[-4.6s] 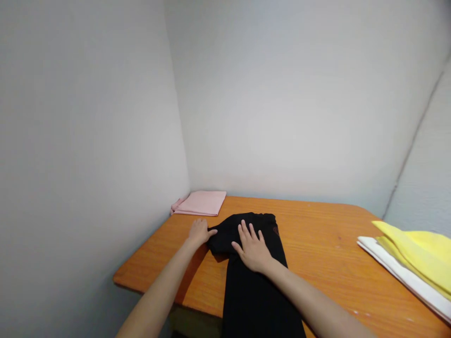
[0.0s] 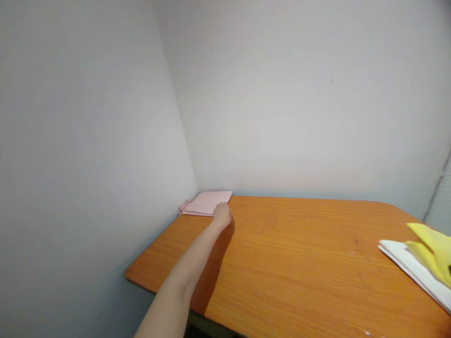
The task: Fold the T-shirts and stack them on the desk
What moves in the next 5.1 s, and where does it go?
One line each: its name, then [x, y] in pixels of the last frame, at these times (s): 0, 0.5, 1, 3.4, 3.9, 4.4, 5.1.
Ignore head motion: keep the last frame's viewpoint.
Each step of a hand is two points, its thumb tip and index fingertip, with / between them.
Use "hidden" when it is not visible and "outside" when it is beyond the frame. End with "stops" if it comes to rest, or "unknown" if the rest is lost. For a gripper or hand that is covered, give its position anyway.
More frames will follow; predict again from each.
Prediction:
pink T-shirt: [206, 202] [199, 201] [209, 284] hidden [291, 325] [273, 261] [275, 244]
left hand: [234, 213]/[231, 207] [215, 208]/[214, 209] [181, 285]/[179, 302] outside/[70, 309] unknown

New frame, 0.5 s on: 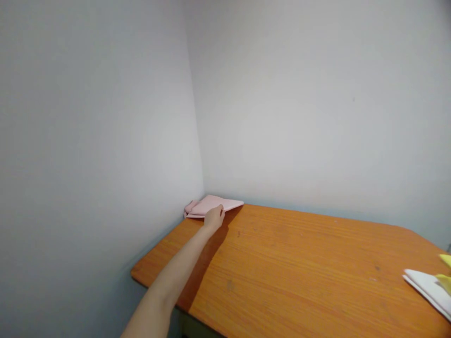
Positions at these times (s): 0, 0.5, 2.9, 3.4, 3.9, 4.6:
pink T-shirt: [211, 206] [224, 297] hidden outside [303, 286] [287, 256]
left hand: [226, 213]/[224, 215] [193, 292]/[190, 311] outside/[108, 307] unknown

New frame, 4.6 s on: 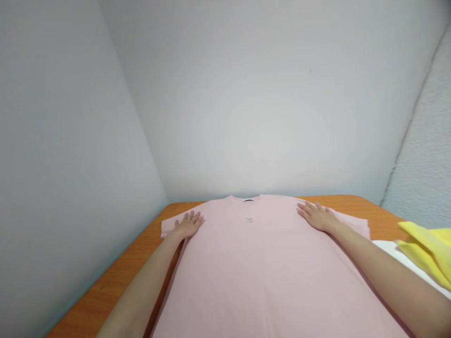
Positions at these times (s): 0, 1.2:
pink T-shirt: [264, 263] [283, 326]
left hand: [203, 219]/[199, 213] outside
right hand: [299, 211]/[299, 205] outside

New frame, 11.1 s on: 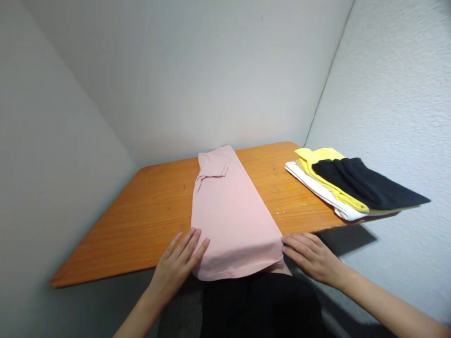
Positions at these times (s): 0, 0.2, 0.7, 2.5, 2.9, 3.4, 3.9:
pink T-shirt: [230, 214] [229, 216] [235, 224] [237, 213] [232, 205] [230, 206] [241, 223]
left hand: [197, 258]/[209, 242] [195, 259]/[206, 244] [194, 257]/[206, 243] [172, 186]/[181, 177] [215, 183]/[211, 175] [224, 192]/[218, 181] [226, 204]/[218, 199]
right hand: [295, 253]/[279, 249] [295, 261]/[285, 256] [315, 280]/[304, 281] [274, 175]/[267, 177] [232, 180]/[236, 170] [227, 188]/[233, 175] [239, 203]/[239, 185]

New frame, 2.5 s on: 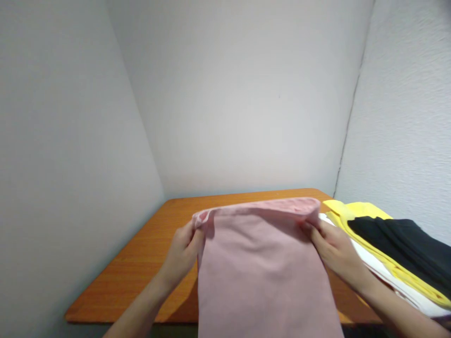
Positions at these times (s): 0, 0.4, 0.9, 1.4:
pink T-shirt: [262, 268] [254, 256] [251, 257] [265, 283]
left hand: [202, 225]/[210, 217] [238, 226]/[233, 216] [246, 237]/[240, 223] [248, 253]/[240, 245]
right hand: [303, 228]/[295, 229] [255, 225]/[258, 214] [249, 234]/[255, 219] [263, 255]/[263, 233]

